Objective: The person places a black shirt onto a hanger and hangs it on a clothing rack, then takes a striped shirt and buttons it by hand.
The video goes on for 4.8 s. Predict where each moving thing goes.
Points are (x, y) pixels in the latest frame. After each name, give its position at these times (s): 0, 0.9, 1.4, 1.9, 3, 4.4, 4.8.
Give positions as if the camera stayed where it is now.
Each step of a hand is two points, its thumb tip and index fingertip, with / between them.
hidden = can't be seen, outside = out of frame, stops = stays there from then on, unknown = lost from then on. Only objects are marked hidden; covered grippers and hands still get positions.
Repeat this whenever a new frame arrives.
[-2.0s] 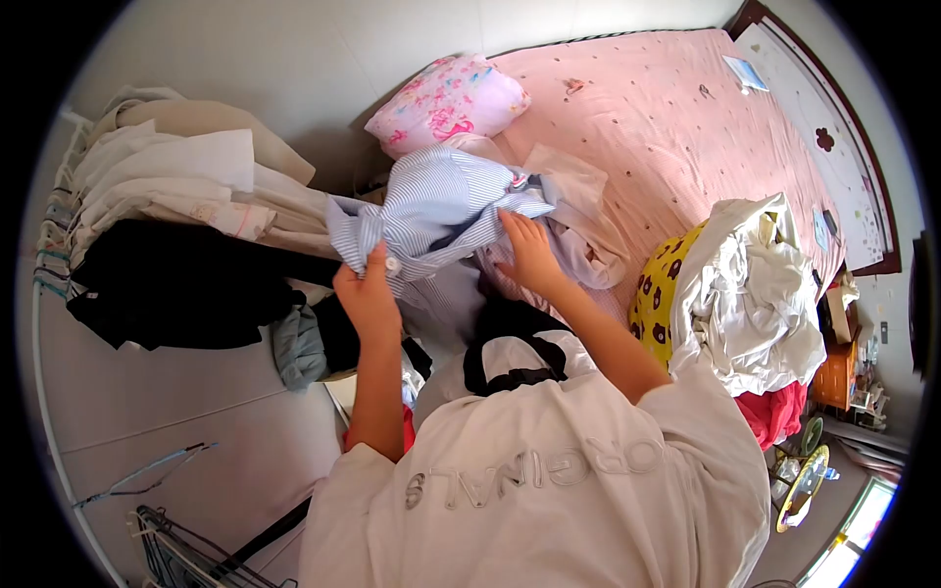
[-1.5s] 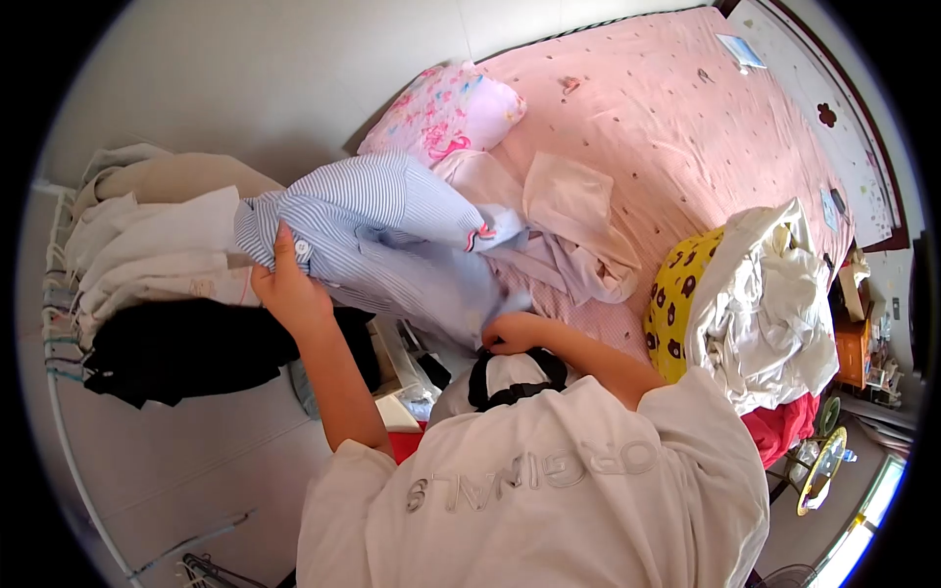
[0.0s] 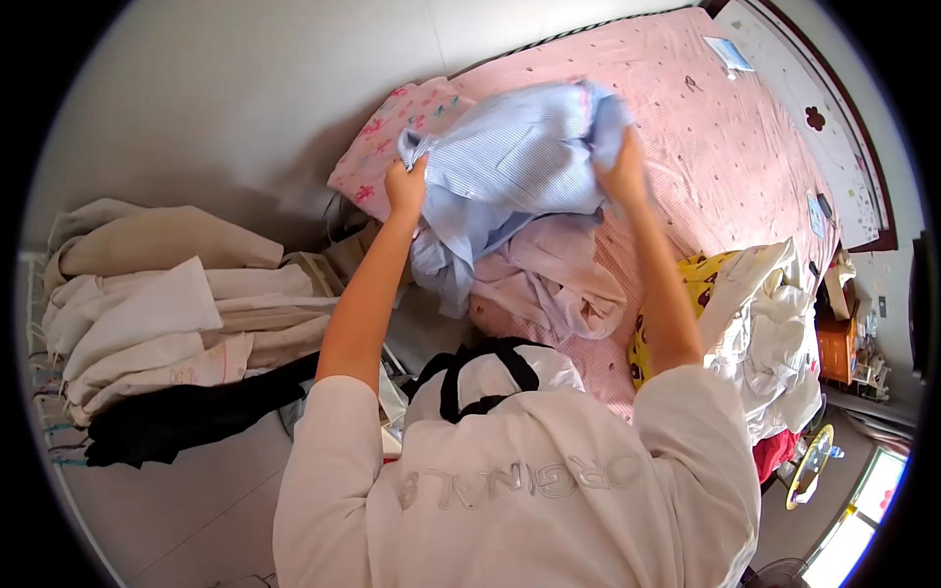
blue and white striped shirt: (507, 165) (490, 187) (486, 192) (485, 197) (493, 187) (478, 215) (478, 215)
left hand: (426, 155)/(414, 168) (402, 228)/(398, 231) (390, 221)/(392, 228) (402, 225)/(402, 225) (467, 234)/(459, 230) (344, 476)/(330, 469) outside
right hand: (590, 157)/(628, 125) (587, 212)/(596, 214) (588, 341)/(590, 335) (528, 234)/(535, 206) (522, 182)/(520, 172) (414, 409)/(404, 400) (370, 579)/(354, 580)

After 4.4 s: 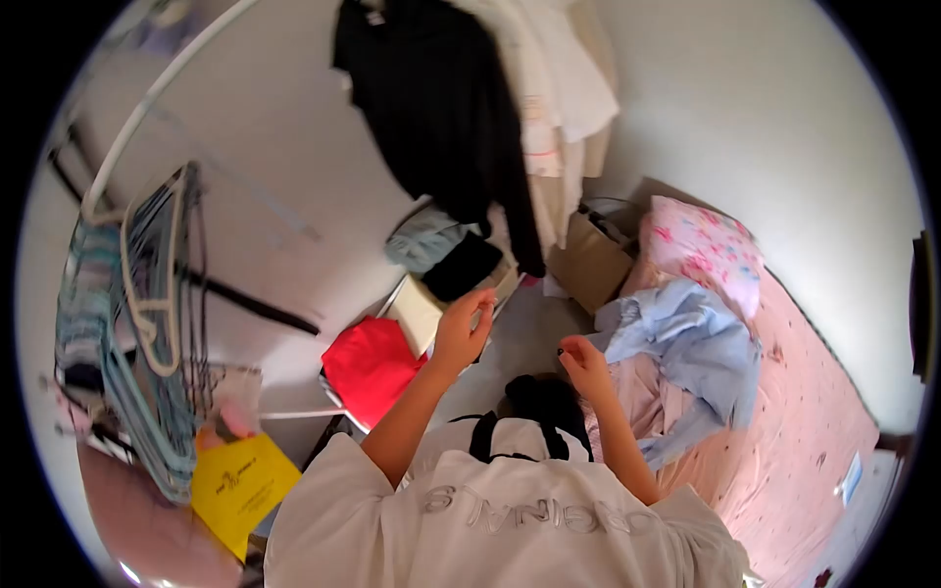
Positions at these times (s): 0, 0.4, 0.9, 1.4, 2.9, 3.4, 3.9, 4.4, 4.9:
blue and white striped shirt: (688, 350) (688, 350) (688, 350) (688, 350) (688, 350) (707, 349) (716, 340) (724, 319) (718, 328)
light blue wire hanger: (243, 184) (243, 184) (243, 184) (230, 161) (687, 371) (735, 369) (711, 374) (772, 391) (725, 365)
left hand: (488, 310)/(491, 293) (266, 397)/(246, 389) (232, 417)/(203, 407) (316, 389)/(300, 370) (661, 320)/(664, 317) (646, 351)/(637, 337) (673, 281)/(670, 277) (722, 222)/(719, 218) (728, 248)/(721, 241)
right hand: (564, 355)/(565, 344) (390, 377)/(376, 357) (265, 275)/(243, 219) (260, 180)/(272, 182) (718, 432)/(715, 437) (734, 446)/(730, 448) (715, 447)/(708, 450) (747, 441)/(737, 444) (731, 452)/(725, 454)

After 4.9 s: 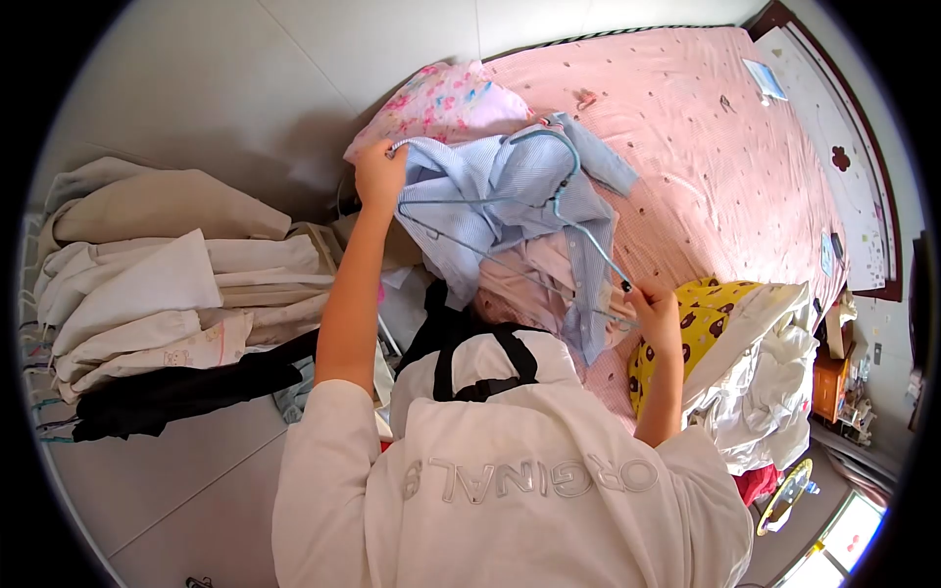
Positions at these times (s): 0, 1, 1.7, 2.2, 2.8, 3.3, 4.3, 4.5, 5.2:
blue and white striped shirt: (493, 198) (518, 194) (511, 198) (488, 208) (487, 207) (475, 186) (428, 196) (450, 172) (452, 209)
light blue wire hanger: (529, 238) (495, 194) (471, 152) (418, 140) (423, 231) (404, 174) (388, 164) (418, 137) (397, 194)
left hand: (405, 147)/(395, 148) (483, 201)/(470, 205) (433, 181)/(428, 173) (377, 191)/(379, 189) (361, 239)/(357, 224) (346, 228)/(334, 208) (383, 251)/(344, 206) (335, 261)/(289, 248) (337, 198)/(329, 184)
right hand: (632, 290)/(629, 294) (578, 246)/(577, 249) (609, 184)/(627, 172) (488, 215)/(498, 191) (596, 125)/(587, 116) (622, 119)/(616, 101) (575, 168)/(585, 162) (620, 159)/(628, 153) (580, 203)/(603, 206)

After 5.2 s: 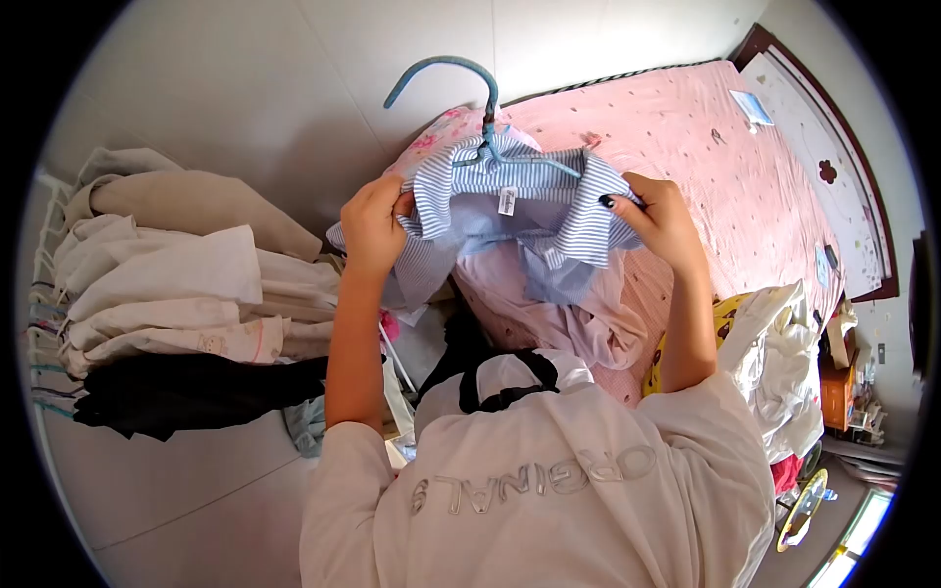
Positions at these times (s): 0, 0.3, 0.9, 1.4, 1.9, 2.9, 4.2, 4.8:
blue and white striped shirt: (500, 218) (505, 218) (495, 225) (478, 227) (472, 224) (496, 225) (444, 203) (461, 205)
light blue wire hanger: (493, 173) (491, 184) (494, 189) (505, 197) (491, 189) (511, 184) (392, 140) (432, 157)
left hand: (411, 195)/(405, 182) (402, 205)/(410, 198) (375, 228)/(377, 204) (347, 212)/(349, 194) (331, 203)/(322, 220) (462, 199)/(436, 162) (354, 160)/(346, 149) (387, 158)/(376, 143)
right hand: (610, 198)/(626, 204) (611, 193)/(631, 194) (608, 188)/(623, 184) (614, 189)/(622, 182) (603, 187)/(607, 177) (618, 186)/(618, 183) (510, 200)/(497, 174) (583, 171)/(590, 165)

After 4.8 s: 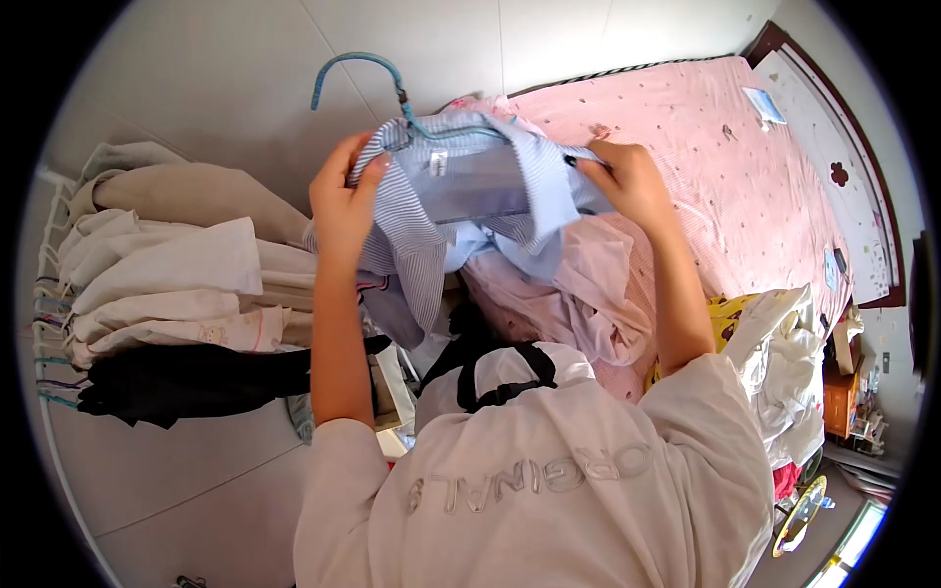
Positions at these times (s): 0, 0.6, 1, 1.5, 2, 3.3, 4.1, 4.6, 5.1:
blue and white striped shirt: (456, 198) (514, 210) (479, 228) (457, 228) (383, 210) (496, 222) (473, 170) (391, 162) (417, 195)
light blue wire hanger: (426, 150) (507, 178) (462, 191) (440, 179) (310, 165) (463, 178) (341, 162) (186, 186) (256, 57)
left hand: (380, 152)/(370, 136) (476, 240)/(464, 227) (511, 265)/(506, 265) (482, 273)/(476, 256) (414, 252)/(402, 232) (495, 220)/(446, 197) (388, 157)/(369, 140) (249, 159)/(203, 163) (302, 37)/(276, 31)
right hand: (583, 164)/(591, 159) (627, 233)/(633, 235) (594, 220)/(598, 219) (569, 213)/(573, 214) (492, 181)/(508, 185) (584, 229)/(591, 236) (583, 227)/(582, 232) (479, 200)/(498, 178) (500, 290)/(487, 293)

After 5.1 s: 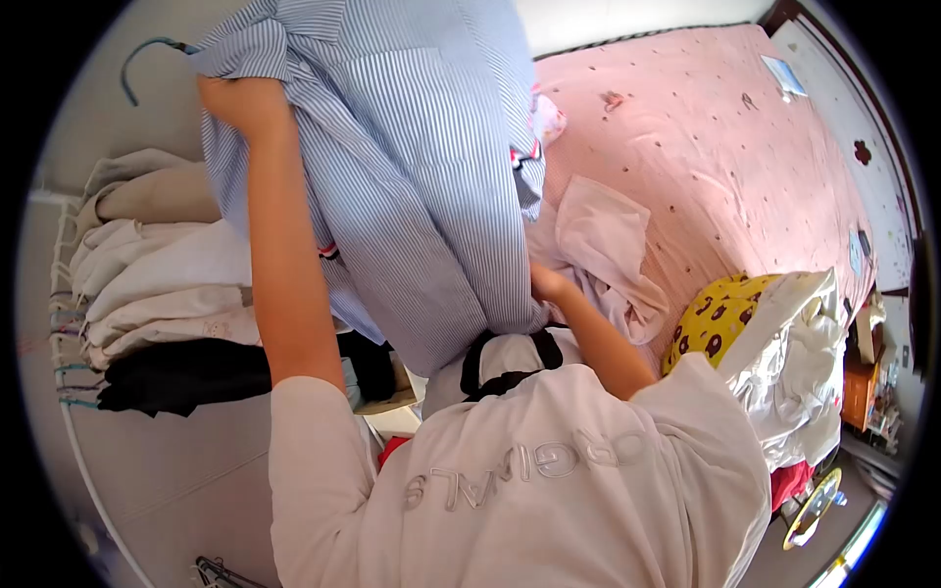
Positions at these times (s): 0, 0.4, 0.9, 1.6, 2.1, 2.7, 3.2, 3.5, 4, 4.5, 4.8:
blue and white striped shirt: (404, 176) (539, 189) (581, 217) (558, 196) (548, 190) (562, 186) (562, 174) (560, 163) (560, 175) (566, 200) (557, 203)
light blue wire hanger: (228, 62) (427, 61) (499, 159) (503, 174) stops
left hand: (260, 39)/(235, 38) (469, 54)/(454, 47) (523, 161)/(509, 150) (506, 171)/(492, 153) (489, 153)/(486, 141) (498, 170)/(499, 163) (477, 170)/(476, 161) (498, 172)/(500, 156) (497, 170)/(493, 160) (499, 192)/(487, 183) (490, 201)/(474, 194)
right hand: (505, 267)/(493, 270) (663, 284)/(667, 284) (653, 242)/(666, 233) (524, 170)/(525, 170) (513, 160)/(515, 157) (521, 163)/(524, 165) (511, 164)/(507, 161) (515, 167)/(509, 161) (509, 173)/(505, 169) (518, 184)/(522, 179) (515, 198)/(518, 191)

